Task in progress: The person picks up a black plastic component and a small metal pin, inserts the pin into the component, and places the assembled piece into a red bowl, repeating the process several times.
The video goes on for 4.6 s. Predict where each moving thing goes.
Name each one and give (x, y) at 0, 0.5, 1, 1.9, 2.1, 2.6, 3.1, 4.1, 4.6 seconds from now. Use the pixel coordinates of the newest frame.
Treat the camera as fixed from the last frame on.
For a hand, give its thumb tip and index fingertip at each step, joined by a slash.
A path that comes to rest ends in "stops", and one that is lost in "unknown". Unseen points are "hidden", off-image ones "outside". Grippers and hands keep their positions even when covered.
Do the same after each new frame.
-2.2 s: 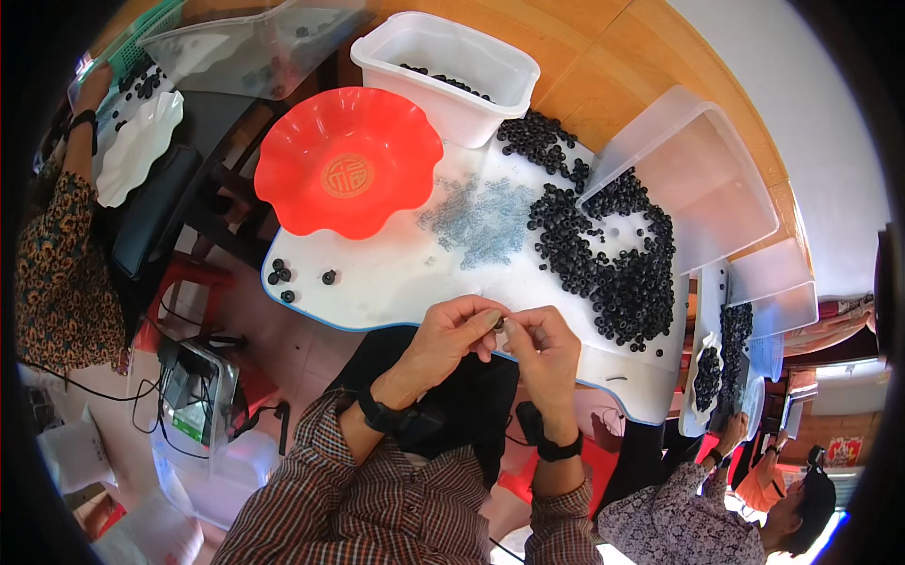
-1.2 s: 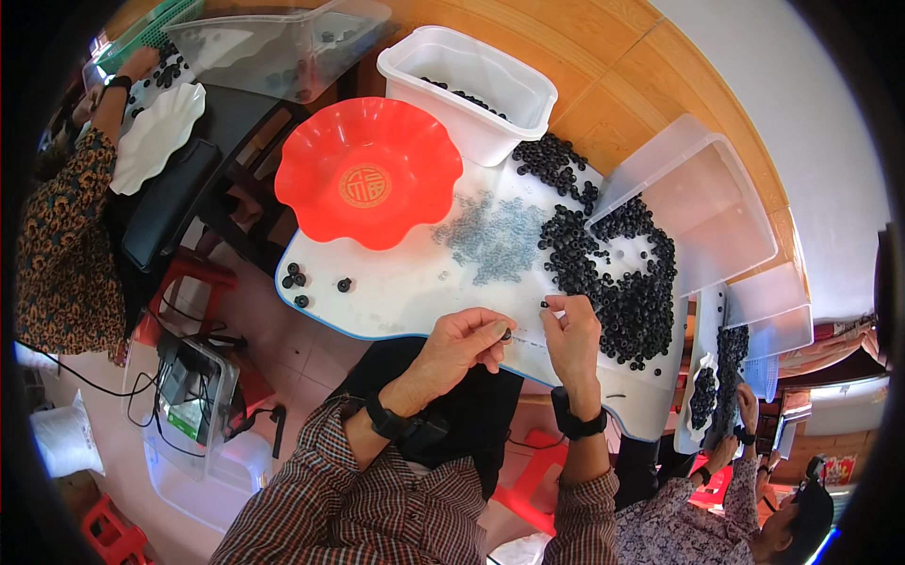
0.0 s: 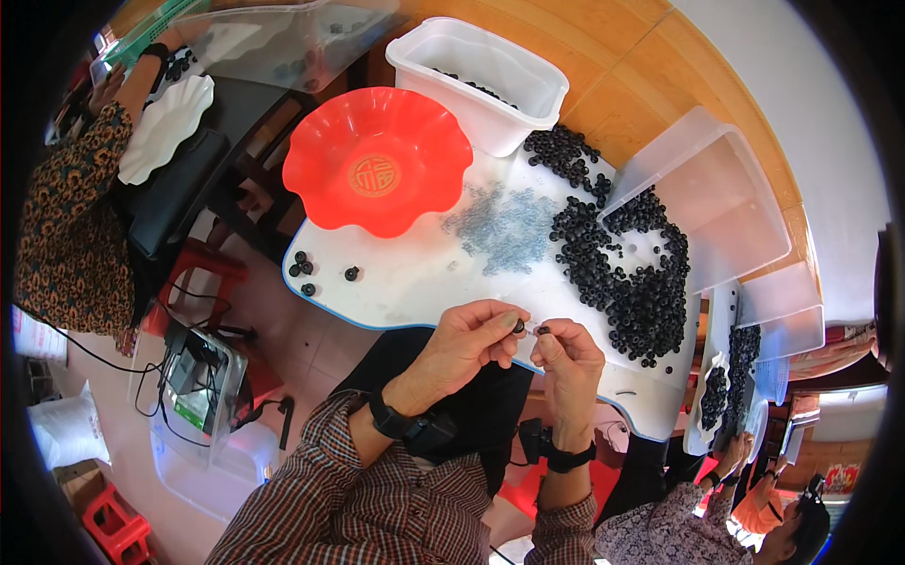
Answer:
left hand: (508, 316)/(526, 316) (509, 319)/(528, 317) (509, 321)/(528, 318) (507, 321)/(528, 321) (508, 323)/(527, 321) (511, 325)/(527, 322) (506, 323)/(519, 311) (500, 325)/(521, 322) (453, 257)/(461, 248)
right hand: (543, 336)/(545, 326) (525, 339)/(532, 329) (527, 340)/(535, 328) (528, 341)/(533, 332) (527, 341)/(532, 332) (527, 342)/(534, 334) (523, 340)/(532, 335) (539, 349)/(539, 341) (517, 347)/(519, 339)

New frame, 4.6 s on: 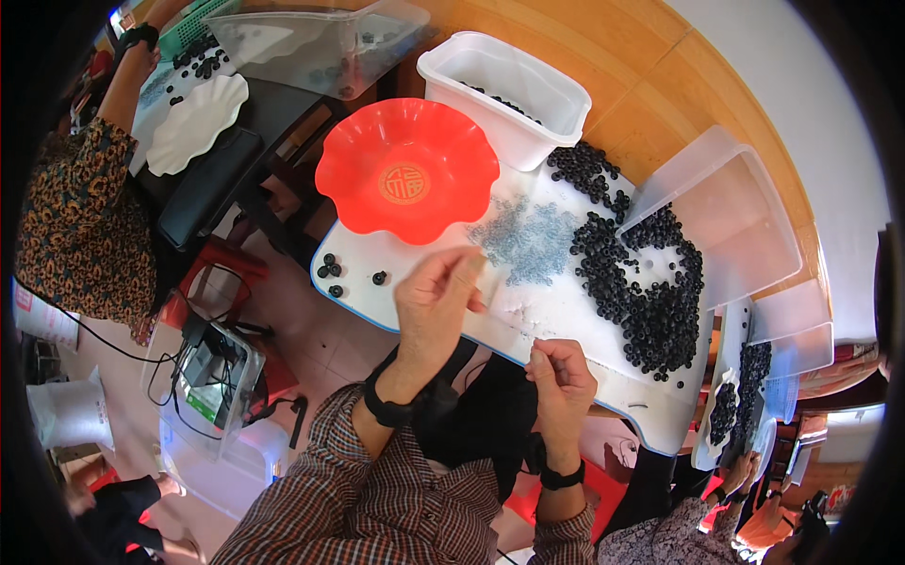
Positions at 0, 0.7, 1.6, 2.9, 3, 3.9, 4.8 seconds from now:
left hand: (480, 266)/(487, 257) (438, 218)/(430, 204) (484, 278)/(476, 260) (482, 268)/(480, 257) (479, 268)/(478, 257) (545, 319)/(549, 326) (561, 329)/(563, 313)
right hand: (536, 356)/(538, 348) (523, 333)/(524, 325) (516, 340)/(519, 334) (516, 342)/(519, 337) (515, 343)/(518, 337) (555, 329)/(557, 318) (601, 329)/(601, 320)

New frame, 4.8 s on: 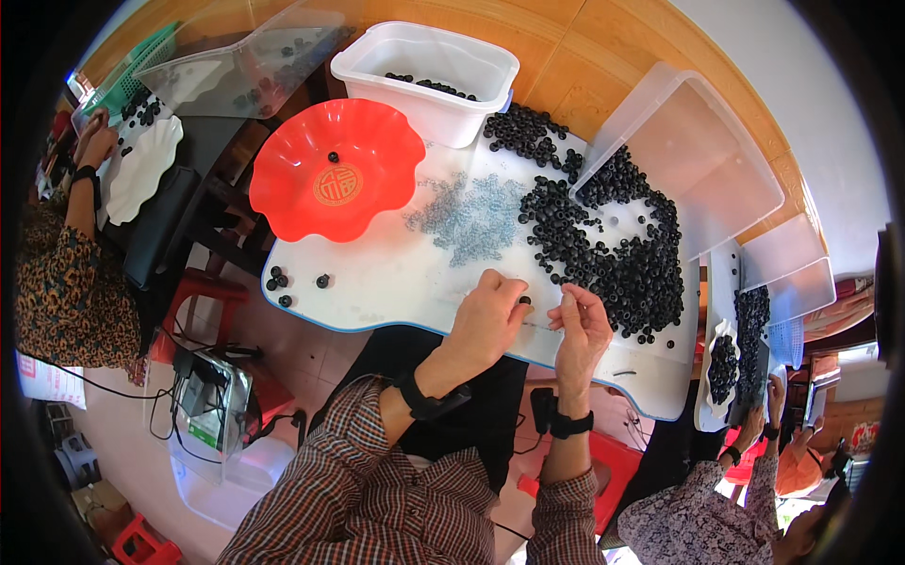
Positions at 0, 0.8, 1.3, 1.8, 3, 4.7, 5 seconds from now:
black plastic wheel-shaped component: (525, 299) (502, 313) (468, 320) (450, 322) (459, 318) (467, 313) (469, 316)
left hand: (524, 304)/(522, 287) (493, 309)/(512, 301) (473, 309)/(493, 299) (466, 310)/(481, 307) stops
right hand: (568, 298)/(567, 289) (537, 318)/(535, 305) (505, 325)/(503, 309) (489, 325)/(492, 308) (494, 315)/(497, 308) (512, 318)/(513, 303) (501, 330)/(507, 317)

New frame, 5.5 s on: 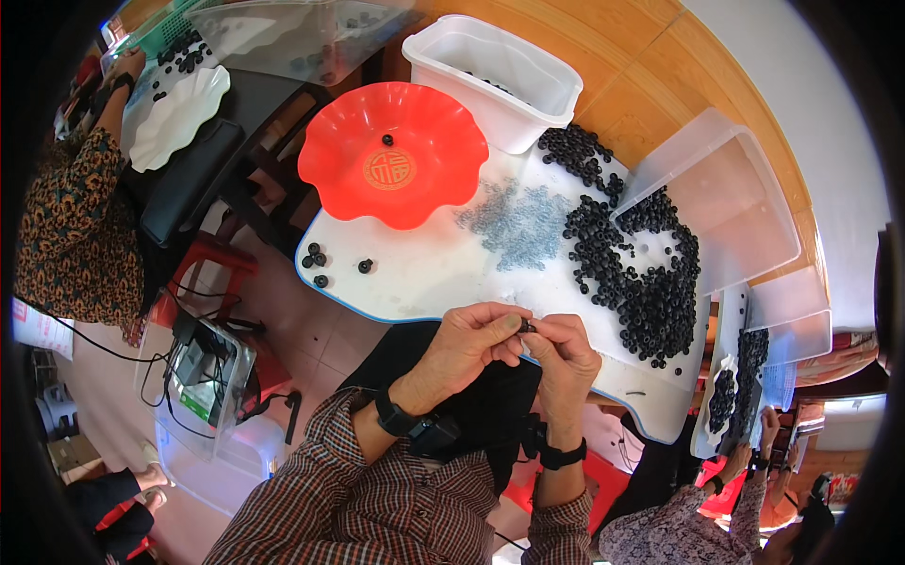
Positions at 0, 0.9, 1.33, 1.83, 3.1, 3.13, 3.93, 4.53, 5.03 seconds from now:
black plastic wheel-shaped component: (523, 325) (522, 328) hidden hidden (372, 144) stops
left hand: (510, 318)/(528, 314) (509, 318)/(526, 315) (518, 330)/(524, 315) (509, 323)/(527, 318) (457, 232)/(460, 220) (496, 277)/(499, 257) outside outside outside
right hand: (527, 338)/(534, 325) (526, 334)/(535, 325) (525, 336)/(529, 330) (539, 338)/(543, 327) (551, 346)/(555, 338) (550, 346)/(554, 338) (518, 362)/(520, 356) (483, 440)/(482, 427) (517, 423)/(522, 417)

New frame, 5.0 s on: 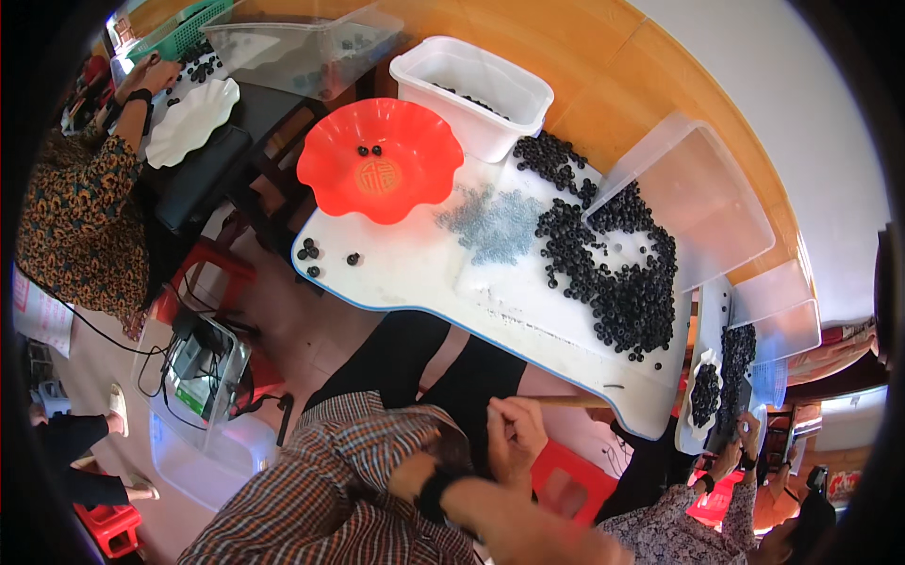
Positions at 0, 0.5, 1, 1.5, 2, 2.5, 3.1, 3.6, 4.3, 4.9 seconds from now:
left hand: outside (533, 307)/(534, 300) (540, 288)/(557, 265) (532, 298)/(546, 284) (521, 314)/(525, 302) (515, 311)/(526, 302) (499, 312)/(506, 306) (496, 310)/(505, 308) (492, 304)/(503, 304) (489, 304)/(501, 300)
right hand: (494, 411)/(498, 404) (540, 352)/(543, 340) (557, 316)/(560, 300) (555, 307)/(561, 292) (553, 300)/(559, 289) (522, 324)/(522, 312) (522, 273)/(523, 263) (530, 287)/(531, 286) (537, 303)/(535, 295) (528, 267)/(530, 263)

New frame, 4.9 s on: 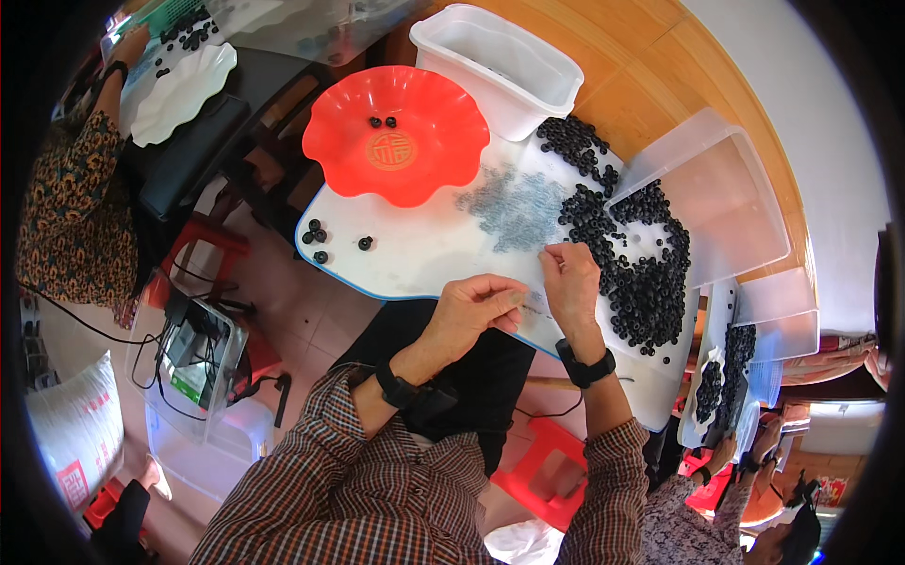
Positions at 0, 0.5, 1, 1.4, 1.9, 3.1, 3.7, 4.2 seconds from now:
small black plastic cap: hidden hidden hidden hidden hidden (568, 270) (534, 303) (527, 302)
small metal pin: (544, 247) (530, 293) (523, 301) hidden hidden hidden hidden hidden
right hand: (549, 255)/(551, 251) (539, 297)/(540, 294) (531, 310)/(533, 304) (529, 315)/(534, 310) (572, 296)/(574, 297) (581, 267)/(581, 264) (538, 311)/(545, 294) (530, 309)/(552, 280)

